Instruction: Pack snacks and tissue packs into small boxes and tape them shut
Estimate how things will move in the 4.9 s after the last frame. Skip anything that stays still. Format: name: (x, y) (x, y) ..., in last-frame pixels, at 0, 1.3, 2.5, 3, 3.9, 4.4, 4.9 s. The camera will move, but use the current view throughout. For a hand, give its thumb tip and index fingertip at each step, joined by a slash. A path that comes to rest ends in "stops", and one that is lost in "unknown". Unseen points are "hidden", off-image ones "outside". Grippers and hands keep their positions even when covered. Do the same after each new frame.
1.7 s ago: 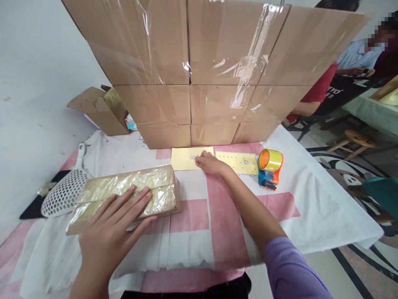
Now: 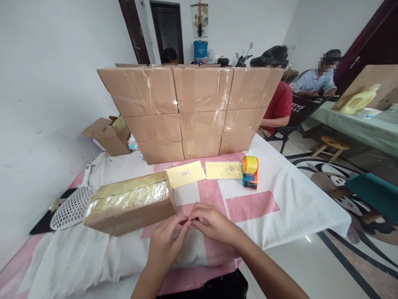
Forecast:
taped cardboard box: (131, 204) (138, 199) (139, 200) (140, 201) (149, 198) (150, 198) (153, 198)
small white sticker: (188, 221) (182, 188) (176, 202) (178, 199) hidden hidden hidden
left hand: (189, 222)/(188, 221) (111, 194)/(96, 187) (117, 193)/(106, 184) (74, 198)/(75, 196) (77, 199)/(74, 199) (85, 192)/(83, 198) (85, 198)/(91, 197)
right hand: (191, 222)/(187, 226) (182, 189)/(182, 193) (175, 207)/(169, 194) (178, 206)/(172, 191) (177, 200)/(176, 192) (178, 202)/(175, 197) (179, 203)/(177, 199)

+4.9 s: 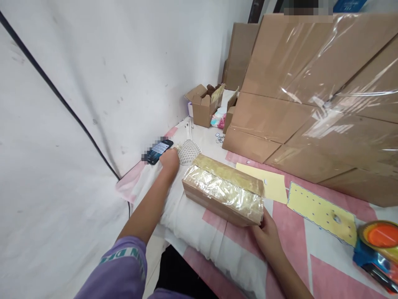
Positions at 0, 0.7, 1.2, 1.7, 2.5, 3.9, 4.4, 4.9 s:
taped cardboard box: (224, 191) (223, 189) (222, 188) (220, 189) outside outside outside outside
left hand: (172, 152)/(174, 153) (172, 158)/(166, 153) (173, 158)/(165, 153) (179, 160)/(173, 164) (347, 237)/(337, 224) (322, 273)/(320, 280) (321, 272)/(318, 277) (323, 283)/(324, 291)
right hand: (249, 216)/(246, 209) (250, 217)/(248, 212) (250, 216)/(247, 210) (248, 218)/(249, 197) outside outside unknown

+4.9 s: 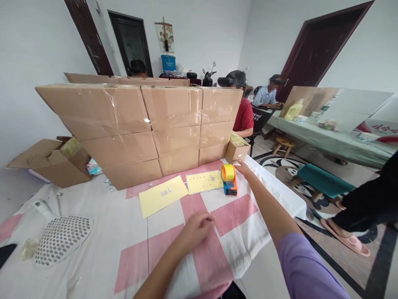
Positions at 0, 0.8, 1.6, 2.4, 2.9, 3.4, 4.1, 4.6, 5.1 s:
cardboard box with torn flaps: (59, 162) (63, 159) (90, 216) hidden hidden (165, 218) (156, 252) (140, 255) (140, 253)
purple tissue pack: (49, 169) (49, 169) (49, 169) (49, 169) (59, 163) (14, 192) (134, 180) (149, 220) (162, 217)
left hand: (210, 224)/(213, 227) (68, 164)/(56, 154) (4, 264)/outside (72, 189)/(48, 183) (70, 168)/(51, 168) (2, 209)/(5, 213) (127, 226)/(101, 205) (158, 272)/(148, 266) (131, 281)/(116, 267)

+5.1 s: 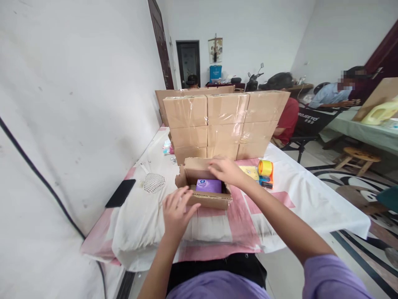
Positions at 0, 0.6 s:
left hand: (197, 202)/(192, 191) (183, 188)/(184, 186)
right hand: (210, 168)/(206, 167) (223, 180)/(225, 164)

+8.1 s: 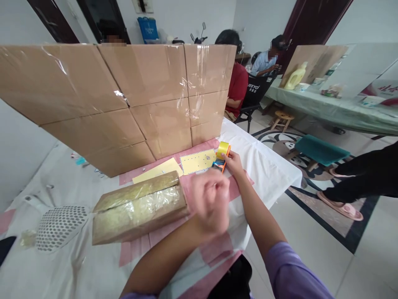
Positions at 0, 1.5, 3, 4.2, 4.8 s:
orange and blue tape dispenser: (222, 156) (227, 154) (241, 154) (233, 156) (235, 156)
left hand: (227, 171)/(224, 164) (232, 166)/(233, 172) (235, 184)/(223, 189) (232, 169)/(229, 178) (232, 169)/(228, 176)
right hand: (221, 153)/(220, 153) (236, 148)/(232, 158) (257, 143)/(247, 147) (247, 144)/(238, 147) (247, 145)/(237, 148)

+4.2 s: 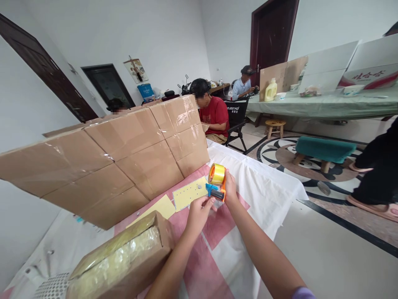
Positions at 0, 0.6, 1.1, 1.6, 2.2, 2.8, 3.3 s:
right hand: (225, 167)/(220, 172) (226, 168)/(219, 173) (226, 168)/(219, 171) (225, 168)/(218, 174) (227, 168)/(221, 172) (221, 171)/(219, 176) (216, 179)/(217, 182)

